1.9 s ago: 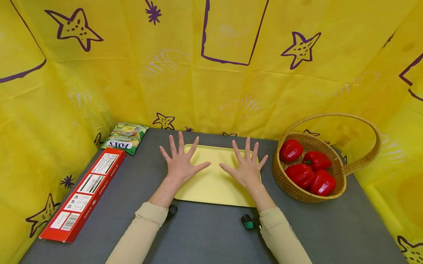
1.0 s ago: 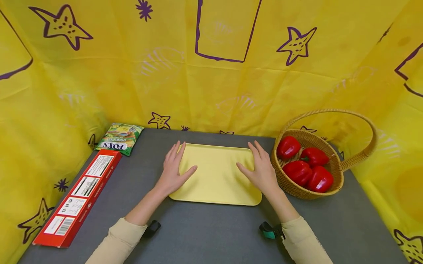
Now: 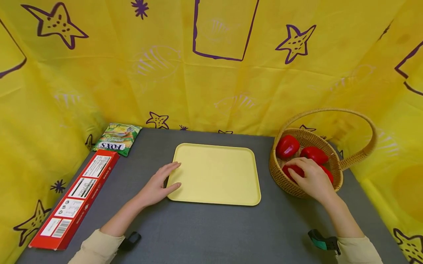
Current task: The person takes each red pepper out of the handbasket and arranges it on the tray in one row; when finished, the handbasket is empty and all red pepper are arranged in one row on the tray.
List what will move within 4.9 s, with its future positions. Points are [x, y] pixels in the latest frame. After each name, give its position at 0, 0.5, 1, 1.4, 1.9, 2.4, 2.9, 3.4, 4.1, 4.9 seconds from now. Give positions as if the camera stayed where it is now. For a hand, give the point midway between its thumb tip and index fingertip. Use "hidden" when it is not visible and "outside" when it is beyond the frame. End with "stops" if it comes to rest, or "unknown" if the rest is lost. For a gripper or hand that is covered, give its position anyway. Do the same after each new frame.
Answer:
red bell pepper: [296, 172] [296, 171] [296, 170] [296, 168] [296, 163] [300, 158] [302, 152] [279, 151] [234, 163] [214, 166]
left hand: [177, 176] [174, 180] stops
right hand: [286, 170] [289, 174] [290, 172] [289, 171] [292, 166] [298, 156] [303, 151] [281, 152] [235, 165] [216, 166]

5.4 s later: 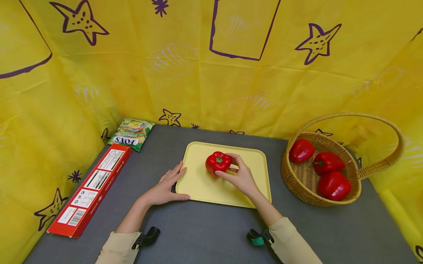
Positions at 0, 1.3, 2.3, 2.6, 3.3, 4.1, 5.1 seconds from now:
red bell pepper: [218, 164] [202, 159] [195, 158] stops
right hand: [219, 164] [201, 157] [194, 157] [194, 155] [193, 154] [203, 153] [264, 155]

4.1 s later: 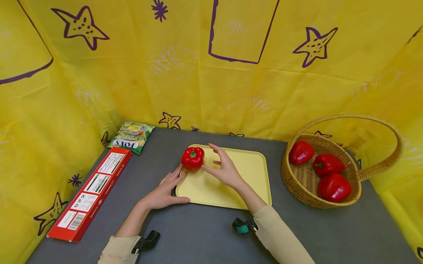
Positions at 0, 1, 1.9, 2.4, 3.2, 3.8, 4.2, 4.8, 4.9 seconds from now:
right hand: [203, 156] [263, 157] [301, 155] [306, 145] [305, 142] [302, 146] [302, 147] stops

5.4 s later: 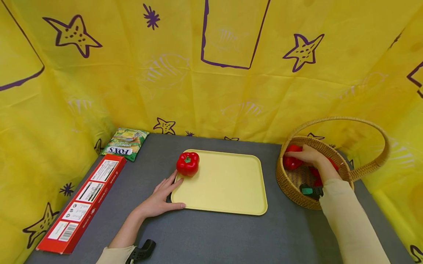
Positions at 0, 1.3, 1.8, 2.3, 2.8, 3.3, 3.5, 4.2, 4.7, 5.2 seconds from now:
red bell pepper: [293, 156] [301, 154] [304, 155] [288, 157] [270, 164] [258, 167] [253, 170] [243, 174] [239, 174] [235, 174]
right hand: [291, 152] [301, 146] [304, 150] [286, 154] [267, 161] [253, 166] [249, 168] [238, 173] [234, 174] [228, 175]

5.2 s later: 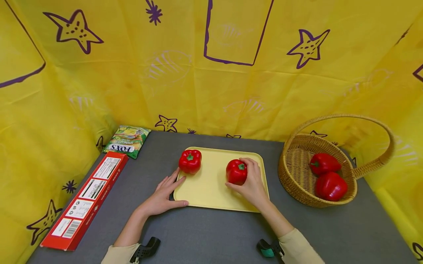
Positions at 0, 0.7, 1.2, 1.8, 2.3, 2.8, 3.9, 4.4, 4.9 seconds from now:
red bell pepper: [237, 172] [228, 169] [222, 166] [217, 164] [214, 163] stops
right hand: [231, 172] [221, 170] [215, 166] [211, 163] stops

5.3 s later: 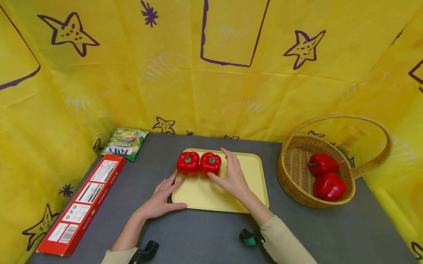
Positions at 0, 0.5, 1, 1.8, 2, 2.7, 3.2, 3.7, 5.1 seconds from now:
right hand: [213, 162] [228, 160] [244, 160] [274, 161] [282, 162] [300, 164] [306, 163] [314, 163] [313, 162]

